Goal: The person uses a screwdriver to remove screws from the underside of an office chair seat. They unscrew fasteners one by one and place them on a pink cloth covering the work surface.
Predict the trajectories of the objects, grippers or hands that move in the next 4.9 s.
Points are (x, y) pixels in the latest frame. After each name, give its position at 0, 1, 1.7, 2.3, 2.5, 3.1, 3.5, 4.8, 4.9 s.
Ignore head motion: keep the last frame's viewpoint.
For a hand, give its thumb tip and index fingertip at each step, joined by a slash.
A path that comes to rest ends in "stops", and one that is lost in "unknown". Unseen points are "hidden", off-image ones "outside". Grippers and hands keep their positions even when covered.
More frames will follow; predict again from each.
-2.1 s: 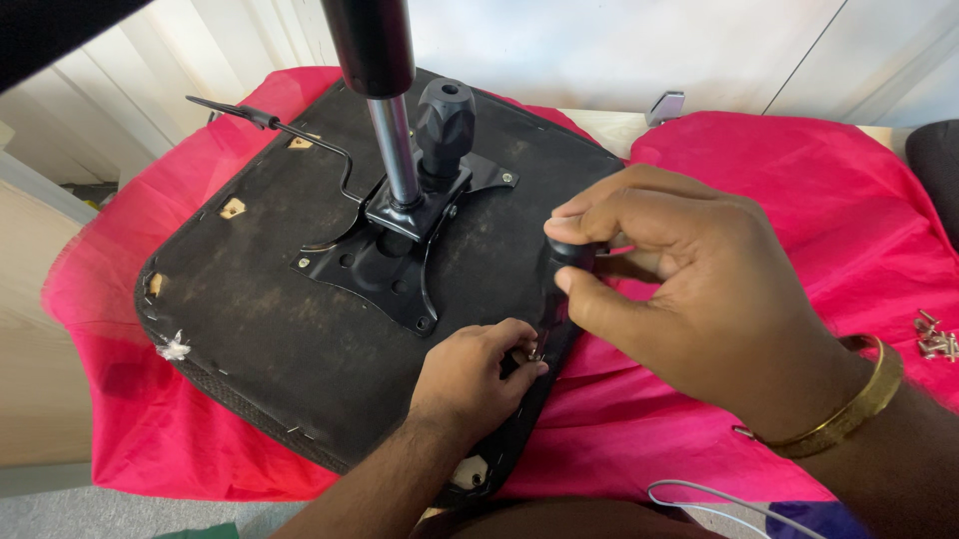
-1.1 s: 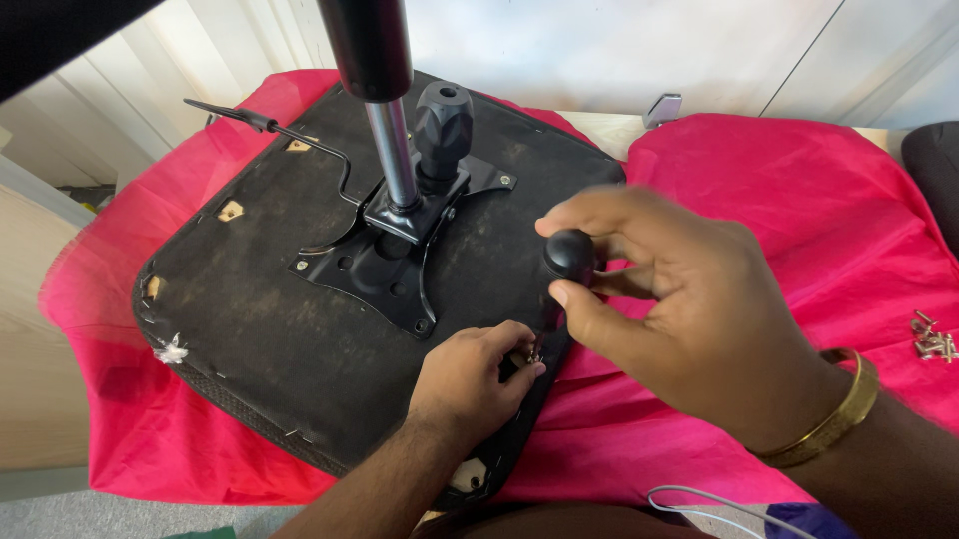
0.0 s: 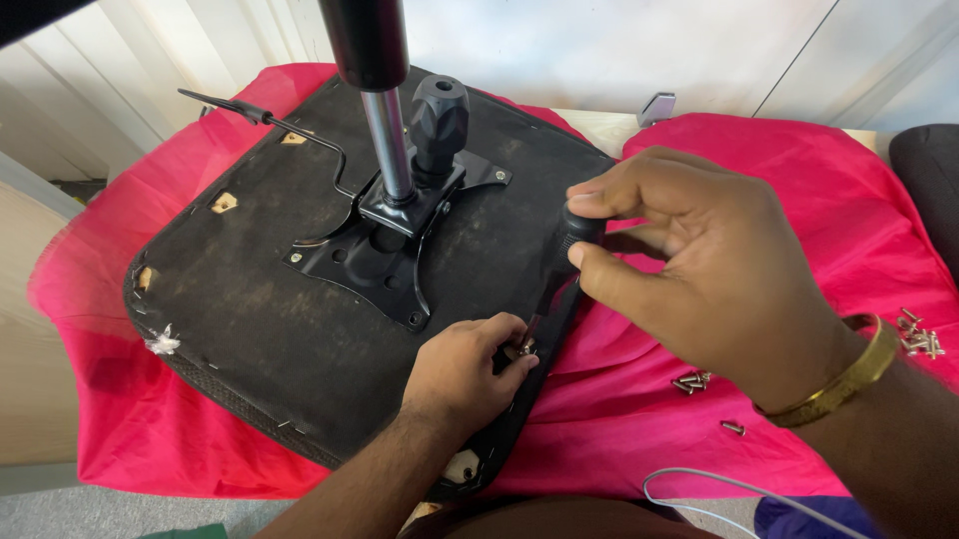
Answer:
black-handled screwdriver: (563, 273) (532, 293) (540, 294) (581, 295) (587, 297) (598, 312) (584, 329) (653, 347) (640, 375)
left hand: (532, 362)/(523, 342) (523, 363)/(521, 346) (530, 362)/(526, 346) (531, 355)/(532, 339) (521, 350)/(536, 347) (526, 344)/(513, 353) (511, 335)/(506, 341) (502, 336)/(501, 315) (504, 336)/(501, 316)
right hand: (579, 260)/(583, 217) (543, 290)/(542, 251) (549, 305)/(552, 271) (585, 306)/(592, 232) (592, 310)/(605, 240) (587, 317)/(614, 251) (564, 346)/(580, 284) (688, 363)/(699, 316) (694, 406)/(674, 364)

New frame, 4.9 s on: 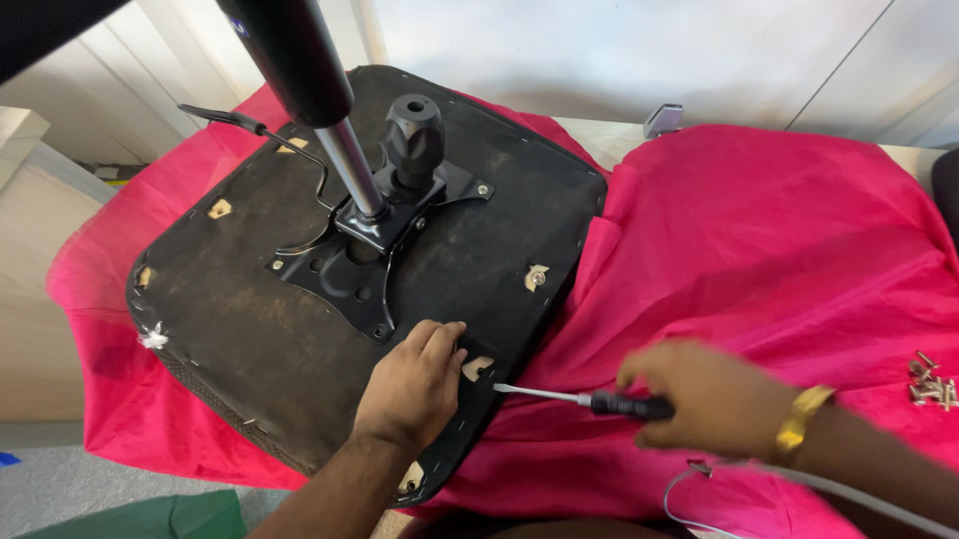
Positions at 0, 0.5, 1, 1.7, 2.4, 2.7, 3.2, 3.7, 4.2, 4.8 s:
black-handled screwdriver: (596, 401) (618, 398) (557, 372) (659, 371) (761, 399) (770, 420) (739, 408) (659, 368) (618, 383) (619, 393)
small silver screw: hidden hidden (504, 376) (589, 381) (689, 387) stops
left hand: (461, 352)/(462, 330) (464, 356)/(473, 341) (500, 377)/(504, 365) (521, 437)/(512, 434) (518, 433)/(508, 437) (511, 438)/(504, 441) (449, 489)/(425, 513) (341, 444)/(376, 475) (368, 435)/(351, 488) (330, 425)/(271, 447)
right hand: (645, 440)/(633, 394) (622, 452)/(653, 439) (531, 412)/(529, 396) (629, 402)/(629, 400) (722, 413)/(723, 400) (728, 428)/(729, 421) (699, 412)/(697, 409) (629, 384)/(625, 384) (591, 406)/(597, 410) (604, 421)/(631, 430)

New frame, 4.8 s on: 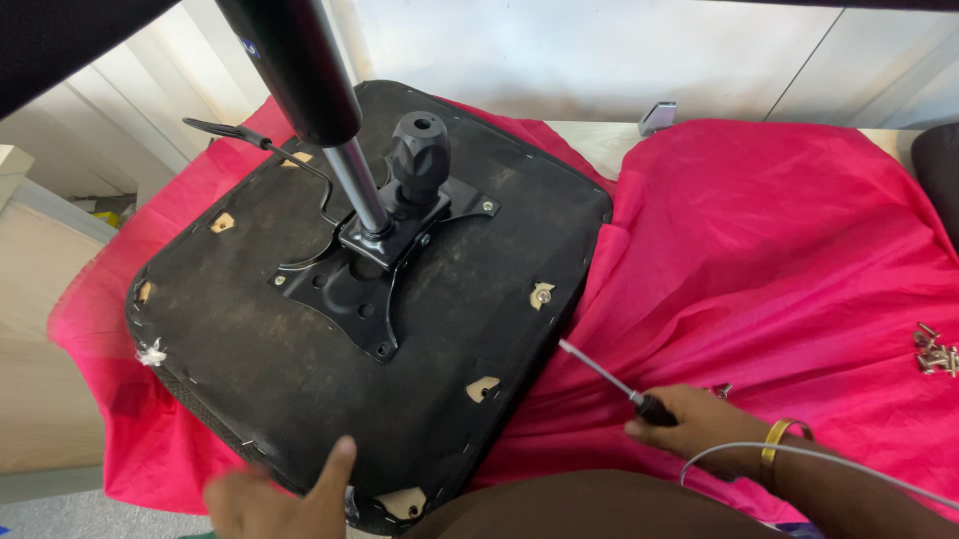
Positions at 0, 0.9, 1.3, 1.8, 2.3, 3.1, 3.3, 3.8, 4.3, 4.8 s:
black-handled screwdriver: (638, 400) (637, 299) (632, 296) (595, 261) (611, 248) (606, 230) (614, 232) (590, 236) (584, 248) (588, 249)
left hand: (349, 446)/(289, 471) (543, 348)/(534, 301) (542, 347)/(535, 298) (542, 347)/(534, 301) (546, 324)/(538, 278) (580, 274)/(576, 269) (579, 276)/(578, 268) (521, 297)/(525, 272) (523, 294)/(521, 282) (531, 306)/(546, 297)
right hand: (626, 429)/(652, 436) (665, 325)/(655, 286) (664, 317)/(652, 283) (591, 214)/(604, 211) (634, 179)/(610, 167) (555, 184)/(574, 112) (583, 185)/(642, 152) (582, 222)/(617, 193) (593, 260)/(598, 213) (577, 230)/(603, 190)

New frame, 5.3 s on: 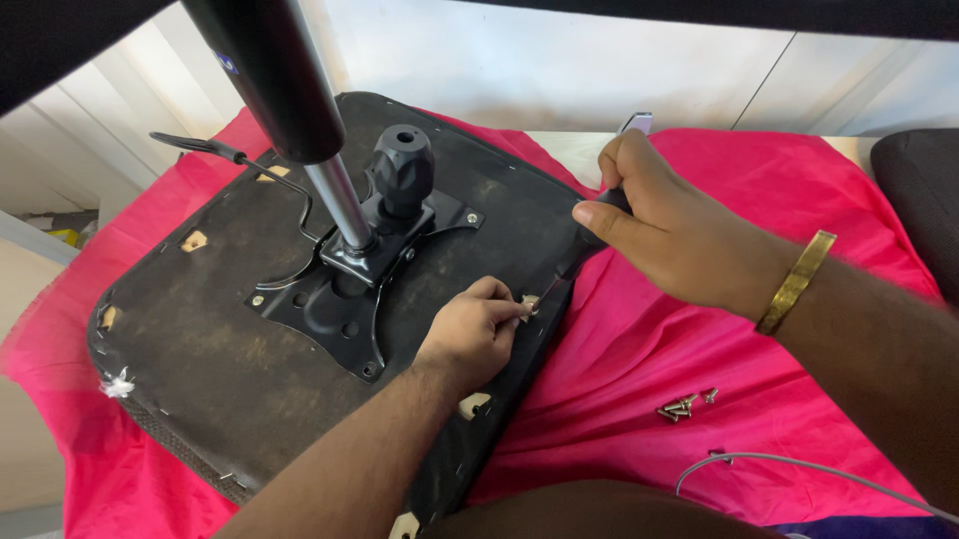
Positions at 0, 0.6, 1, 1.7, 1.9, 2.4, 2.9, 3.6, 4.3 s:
left hand: (513, 319)/(527, 315) (515, 322)/(532, 315) (511, 340)/(535, 311) (511, 362)/(533, 317) (517, 360)/(531, 318) stops
right hand: (587, 217)/(614, 194) (600, 241)/(595, 202) (604, 227)/(601, 191) (598, 229)/(586, 197) (596, 224)/(583, 196) (577, 226)/(574, 171) (573, 221)/(581, 188) (591, 231)/(610, 207) (601, 224)/(604, 193)

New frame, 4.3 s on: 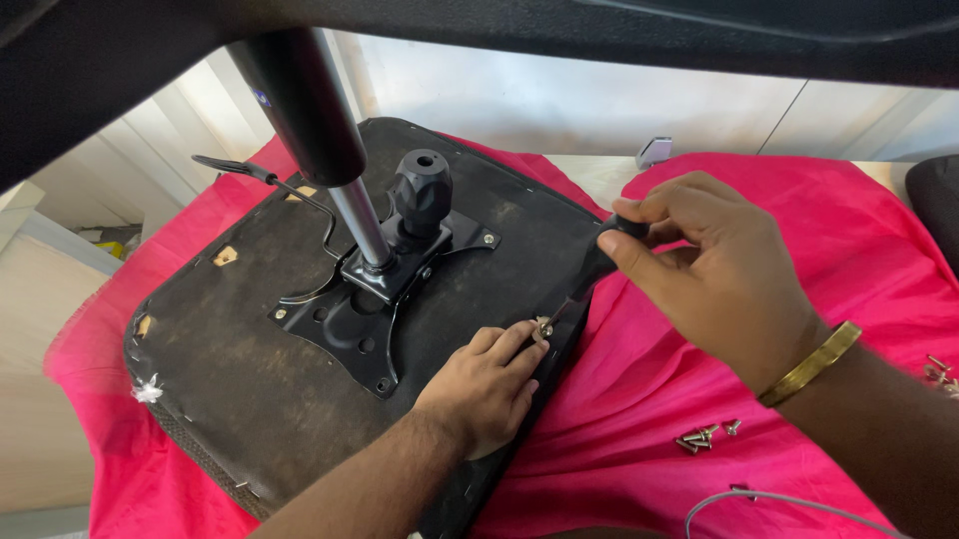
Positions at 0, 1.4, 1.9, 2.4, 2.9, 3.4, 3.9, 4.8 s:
right hand: (614, 246)/(617, 215) (609, 269)/(602, 235) (614, 257)/(623, 225) (627, 247)/(628, 228) (605, 252)/(613, 225) (621, 248)/(624, 226) (623, 253)/(631, 228) (634, 260)/(638, 235)

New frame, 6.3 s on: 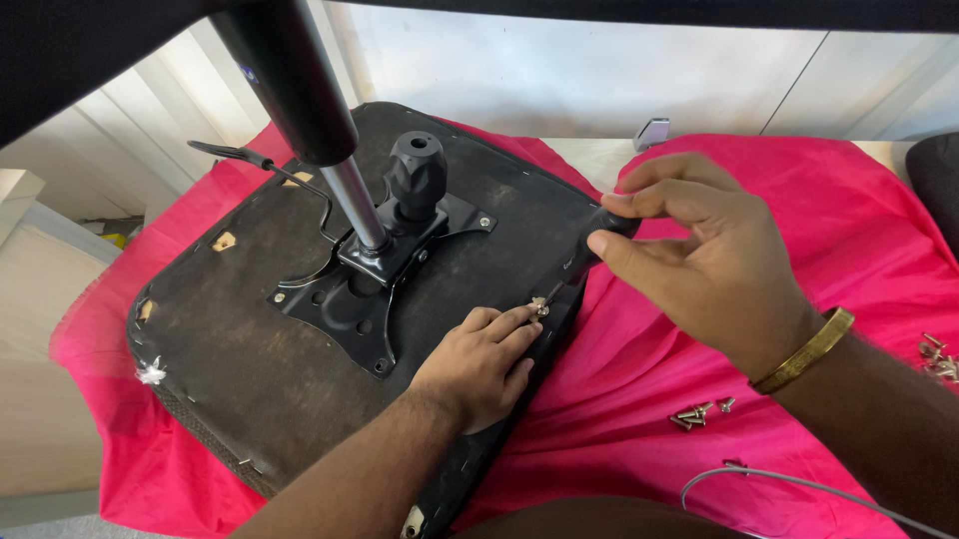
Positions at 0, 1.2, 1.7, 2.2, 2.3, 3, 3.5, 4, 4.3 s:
right hand: (609, 244)/(610, 214) (610, 231)/(602, 197) (598, 243)/(605, 219) (588, 244)/(592, 215) (597, 240)/(591, 200) (604, 239)/(599, 205) (613, 237)/(605, 189) (610, 235)/(615, 205) (601, 246)/(613, 228)

